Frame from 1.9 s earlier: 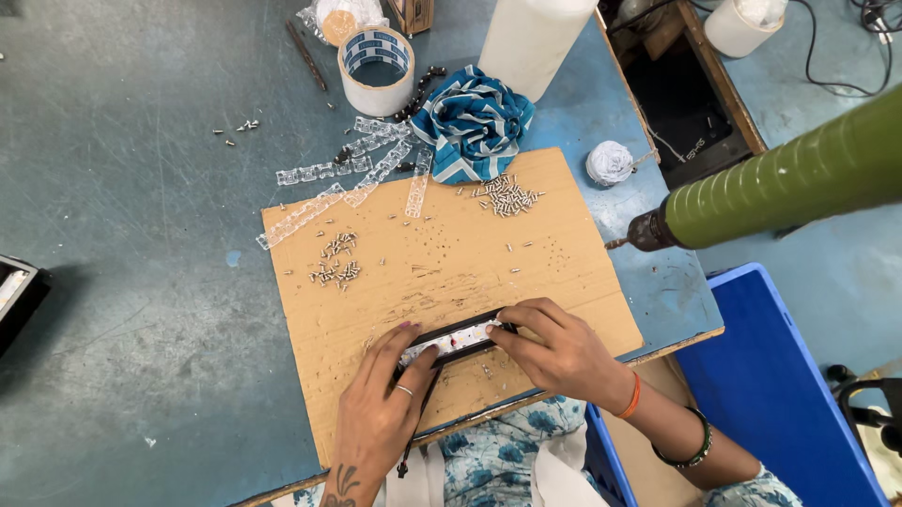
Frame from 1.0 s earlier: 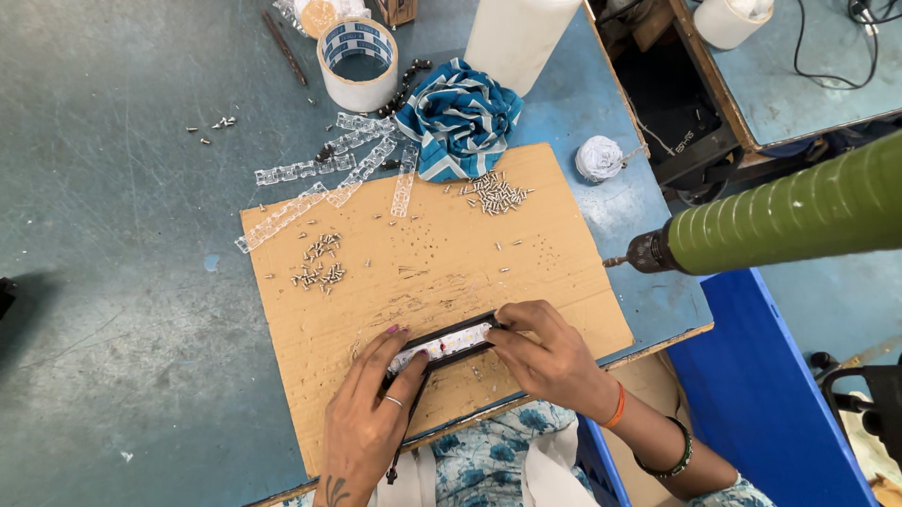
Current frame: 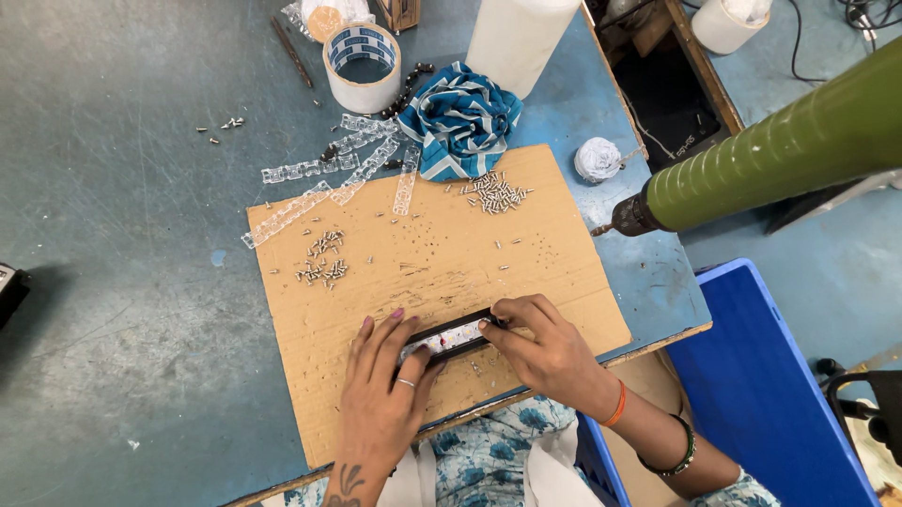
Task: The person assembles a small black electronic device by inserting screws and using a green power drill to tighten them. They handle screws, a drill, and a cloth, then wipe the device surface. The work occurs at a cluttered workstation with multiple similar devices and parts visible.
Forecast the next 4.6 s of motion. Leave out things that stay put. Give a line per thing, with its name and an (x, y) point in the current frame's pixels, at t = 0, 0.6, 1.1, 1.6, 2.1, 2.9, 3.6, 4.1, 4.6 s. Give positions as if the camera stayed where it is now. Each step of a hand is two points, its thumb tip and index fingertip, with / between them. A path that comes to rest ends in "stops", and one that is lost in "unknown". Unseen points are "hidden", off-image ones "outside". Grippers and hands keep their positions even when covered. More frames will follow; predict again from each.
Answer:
left hand: (435, 368)/(425, 348) (423, 373)/(445, 338) (419, 370)/(445, 336) (420, 370)/(438, 335) (417, 369)/(437, 333) (417, 365)/(434, 330) (418, 362)/(435, 330) stops
right hand: (501, 344)/(486, 328) (499, 343)/(486, 324) (500, 344)/(487, 326) (533, 242)/(522, 234) (521, 241)/(523, 235) (566, 265)/(572, 249) (557, 274)/(554, 265) (559, 279)/(533, 270) (477, 279)/(451, 270)

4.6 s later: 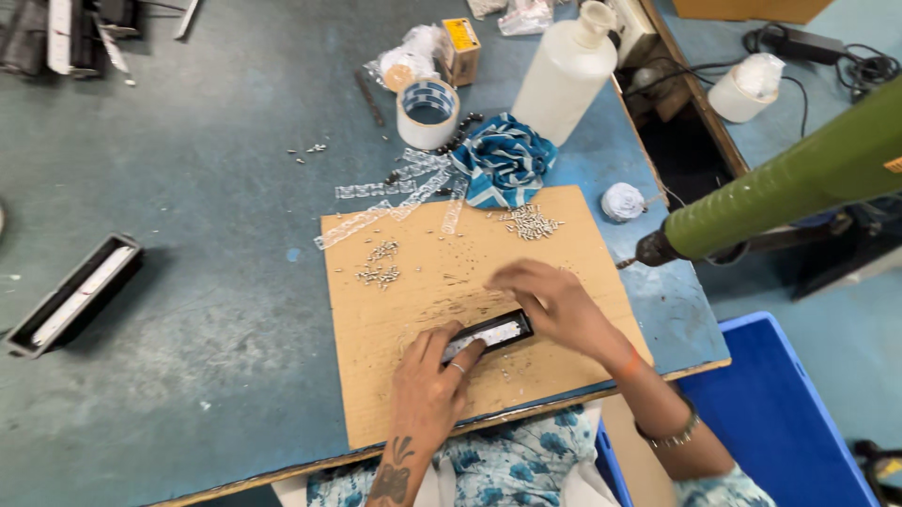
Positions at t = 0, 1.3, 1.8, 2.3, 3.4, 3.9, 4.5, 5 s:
black device housing with white LED strip: (483, 338) (482, 338) (486, 346) (451, 344) (471, 345) (471, 347) (468, 346) (482, 344)
green electric screwdriver: (789, 186) (789, 186) (789, 186) (789, 186) (789, 186) (789, 186) (789, 186) (889, 192)
small silver screw: hidden hidden hidden hidden hidden hidden (601, 281) (629, 304)
left hand: (459, 375)/(478, 343) (461, 370)/(478, 344) (460, 377)/(478, 353) (438, 361)/(443, 349) (447, 373)/(464, 352) (451, 371)/(462, 352) (448, 370)/(461, 349) (456, 376)/(474, 348)
right hand: (513, 295)/(490, 285) (410, 258)/(403, 254) (392, 283)/(386, 276) (531, 341)/(525, 330) (575, 279)/(581, 268) (569, 282)/(574, 263) (656, 274)/(646, 244) outside/(819, 148)

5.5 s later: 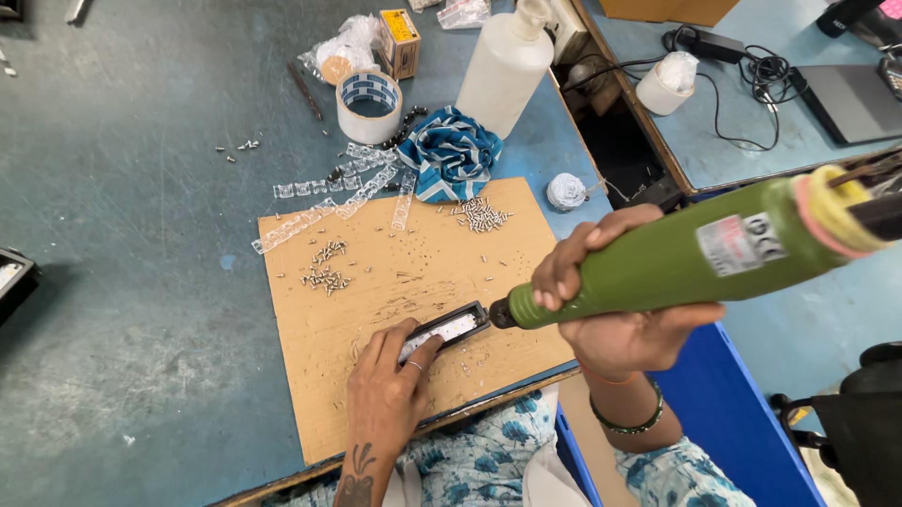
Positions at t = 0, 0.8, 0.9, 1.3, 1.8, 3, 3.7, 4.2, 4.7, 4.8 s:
black device housing with white LED strip: (443, 331) (441, 329) (443, 327) (444, 329) (437, 338) (437, 338) (437, 338) (430, 340) stops
green electric screwdriver: (684, 258) (606, 257) (597, 253) (598, 246) (701, 266) (716, 313) (671, 300) (563, 289) (528, 285) (520, 289)
small silver screw: hidden hidden hidden hidden hidden (440, 370) (424, 383) hidden hidden hidden
left hand: (421, 368)/(434, 337) (415, 371)/(435, 333) (414, 372)/(435, 333) (418, 371)/(435, 335) (427, 362)/(405, 326) (428, 370)/(390, 357) (423, 381)/(367, 339) (412, 364)/(390, 339) (404, 367)/(385, 342) (403, 367)/(383, 340)
right hand: (733, 317)/(603, 243) (648, 314)/(550, 249) (639, 306)/(541, 247) (645, 293)/(541, 242) (796, 313)/(645, 246) (816, 368)/(619, 293) (762, 356)/(584, 281) (620, 340)/(498, 268) (577, 333)/(473, 269) (572, 341)/(468, 273)

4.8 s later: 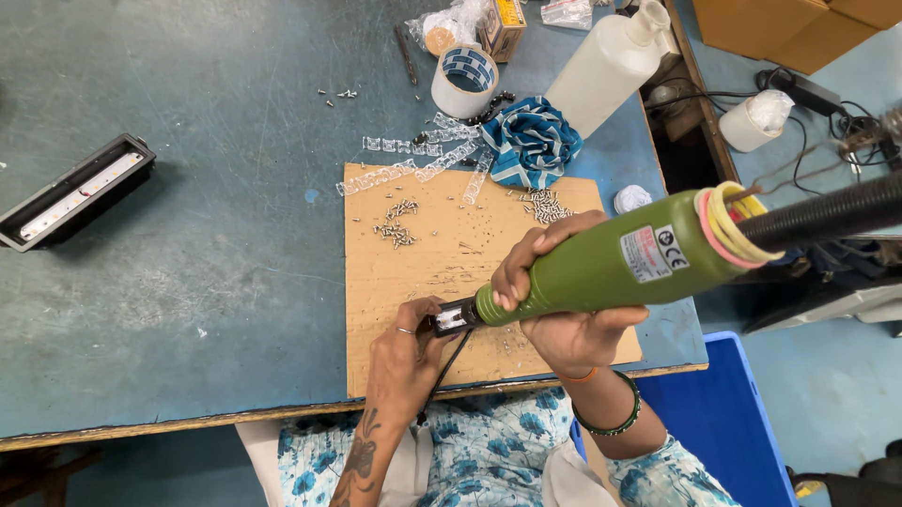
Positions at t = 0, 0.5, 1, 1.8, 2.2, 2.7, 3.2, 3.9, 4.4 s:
green electric screwdriver: (616, 262) (603, 274) (601, 276) (624, 251) (624, 256) (675, 259) (655, 264) (630, 278) (619, 292)
left hand: (440, 336)/(429, 305) (445, 334)/(425, 304) (447, 332)/(429, 302) (441, 344)/(442, 325) stops
right hand: (654, 321)/(548, 247) (636, 342)/(530, 262) (652, 336)/(526, 275) (666, 303)/(536, 261) (674, 309)/(534, 269) (748, 313)/(587, 258) (681, 319)/(587, 246) (659, 331)/(557, 256) (640, 352)/(549, 265)

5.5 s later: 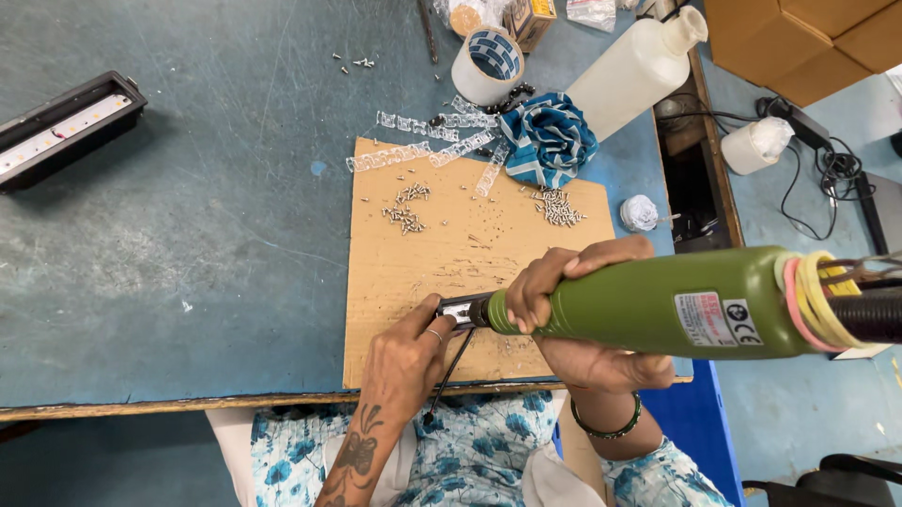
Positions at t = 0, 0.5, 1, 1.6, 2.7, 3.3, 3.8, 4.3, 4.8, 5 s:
black device housing with white LED strip: (475, 310) (473, 313) (490, 312) stops
green electric screwdriver: (669, 304) (673, 333) (761, 332) (792, 342) (827, 358) (801, 377) (780, 374) (771, 373) (771, 370) (771, 366)
small silver screw: hidden hidden hidden hidden hidden (492, 381) (496, 372) (497, 369) (501, 364) (525, 361)
left hand: (441, 336)/(447, 318) (447, 327)/(438, 301) (445, 334)/(432, 299) (401, 277)/(399, 259) (454, 200)/(454, 193) (478, 382)/(476, 374) (494, 376)/(489, 367) (493, 373)/(491, 364) (500, 369)/(496, 356) (518, 366)/(502, 339)
right hand: (668, 353)/(580, 271) (677, 390)/(587, 292) (856, 407)/(722, 296) (880, 406)/(762, 312) (873, 417)/(753, 320) (883, 432)/(754, 338) (861, 430)/(733, 336) (849, 430)/(724, 337) (848, 422)/(726, 330) (856, 422)/(732, 326)

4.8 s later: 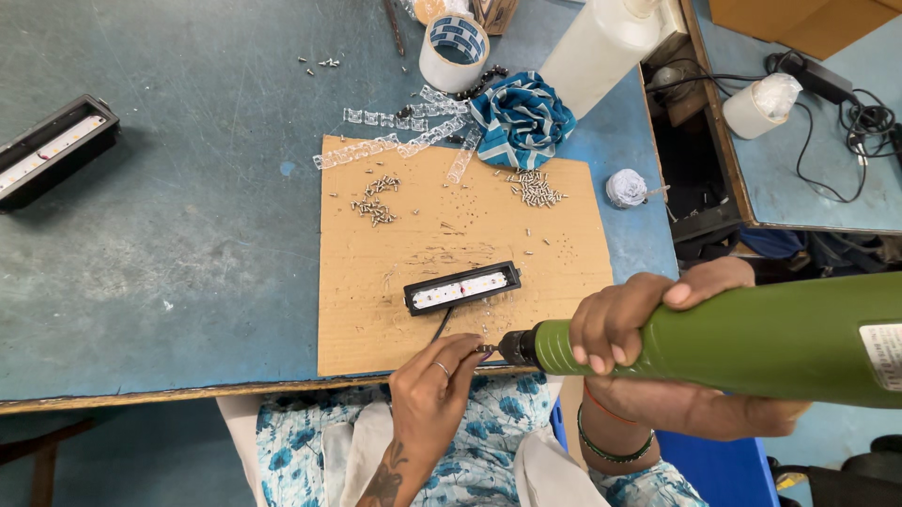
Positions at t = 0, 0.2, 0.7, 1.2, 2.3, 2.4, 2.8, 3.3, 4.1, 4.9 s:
green electric screwdriver: (733, 341) (735, 336) (724, 255) (685, 242) (776, 293) (787, 307) (799, 316) (785, 340) (751, 321) (691, 270)
small silver screw: (478, 348) (481, 344) (490, 288) (485, 280) hidden hidden hidden hidden hidden hidden
small silver screw: hidden hidden hidden hidden hidden hidden hidden (473, 344) (473, 338) (455, 302)
left hand: (477, 353)/(472, 340) (493, 349)/(475, 323) (455, 321)/(439, 271) (445, 319)/(441, 278) (403, 281)/(405, 253) (376, 249)/(374, 233) (378, 231)/(374, 225) (466, 344)/(433, 318) (468, 340)/(443, 323) (446, 314)/(418, 257)
right hand: (818, 394)/(684, 300) (828, 393)/(693, 296) (737, 309)/(644, 232) (697, 290)/(615, 227) (861, 364)/(737, 258) (874, 389)/(737, 277) (858, 388)/(734, 277) (839, 407)/(699, 301) (836, 390)/(686, 285) (710, 337)/(607, 244)

